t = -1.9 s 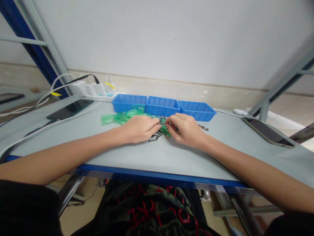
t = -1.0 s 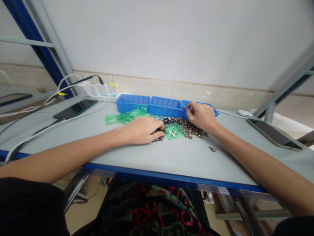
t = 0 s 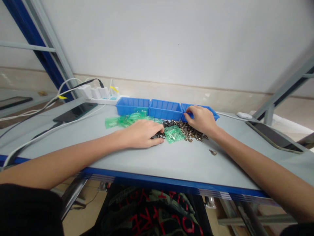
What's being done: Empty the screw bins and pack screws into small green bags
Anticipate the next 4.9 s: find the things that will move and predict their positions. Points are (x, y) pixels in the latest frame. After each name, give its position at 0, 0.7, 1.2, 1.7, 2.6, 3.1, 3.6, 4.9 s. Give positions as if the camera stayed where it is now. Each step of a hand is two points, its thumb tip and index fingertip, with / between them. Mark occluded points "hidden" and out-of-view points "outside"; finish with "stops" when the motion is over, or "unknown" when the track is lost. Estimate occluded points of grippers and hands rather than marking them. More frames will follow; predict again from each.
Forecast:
left hand: (163, 140)/(160, 136) (157, 139)/(160, 140) (160, 140)/(160, 140) (159, 140)/(159, 140) (153, 112)/(154, 105) (150, 113)/(152, 107) (150, 113)/(152, 107) (163, 141)/(160, 139)
right hand: (185, 114)/(186, 114) (184, 113)/(186, 112) (177, 120)/(177, 118) (176, 119)/(174, 112) (176, 117)/(179, 107) (177, 119)/(177, 109) (178, 120)/(177, 109) (183, 116)/(179, 112)

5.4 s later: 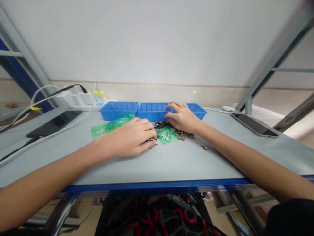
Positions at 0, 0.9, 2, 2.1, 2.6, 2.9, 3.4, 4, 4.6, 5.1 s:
small tapered metal fitting: hidden (152, 147) (152, 147) (152, 147) (152, 147) (152, 147) (154, 145) (156, 143) (164, 139) (160, 139)
small black screw: hidden hidden hidden hidden hidden hidden (174, 140) (161, 144) (167, 138) (164, 139)
left hand: (156, 144)/(156, 143) (156, 134)/(156, 131) (156, 133)/(153, 136) (155, 132)/(153, 135) (159, 132)/(155, 134) (152, 132)/(151, 128) (153, 146)/(160, 132) (161, 147)/(157, 147) (167, 137)/(155, 156) (161, 133)/(157, 146)
right hand: (168, 121)/(165, 120) (167, 129)/(164, 130) (161, 134)/(158, 130) (160, 136)/(157, 131) (164, 130)/(163, 131) (178, 124)/(175, 125) (178, 140)/(175, 141) (164, 145)/(164, 151) (168, 138)/(173, 147) (165, 142)/(163, 143)

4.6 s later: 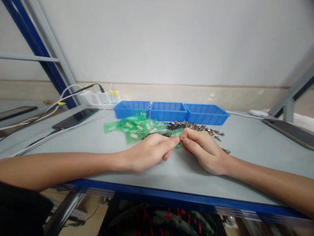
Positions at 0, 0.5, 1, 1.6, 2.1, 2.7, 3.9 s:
small tapered metal fitting: (178, 140) (173, 139) (176, 151) stops
small black screw: (181, 140) (176, 140) (180, 152) (179, 151) stops
left hand: (181, 137)/(166, 158) (173, 134)/(168, 148) (177, 154)/(170, 158) (177, 155)/(170, 160) (175, 156)/(170, 160) (178, 156)/(170, 160) (177, 153)/(172, 155)
right hand: (182, 139)/(187, 150) (178, 144)/(175, 145) (182, 149)/(181, 150) (181, 155)/(183, 157) (184, 151)/(180, 151) (182, 154)/(180, 150) (184, 153)/(187, 154)

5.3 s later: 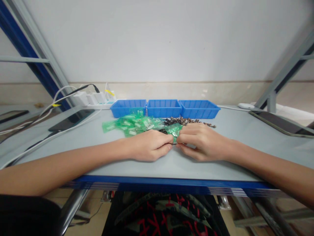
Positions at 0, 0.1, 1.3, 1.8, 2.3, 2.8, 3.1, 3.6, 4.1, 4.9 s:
right hand: (180, 146)/(182, 150) (180, 146)/(183, 150) (178, 141)/(180, 142) (177, 143)/(181, 143) (176, 142)/(181, 143) (174, 143)/(182, 146) (174, 143)/(179, 144) (174, 141)/(179, 140) (173, 141)/(181, 142) (174, 140)/(179, 140)

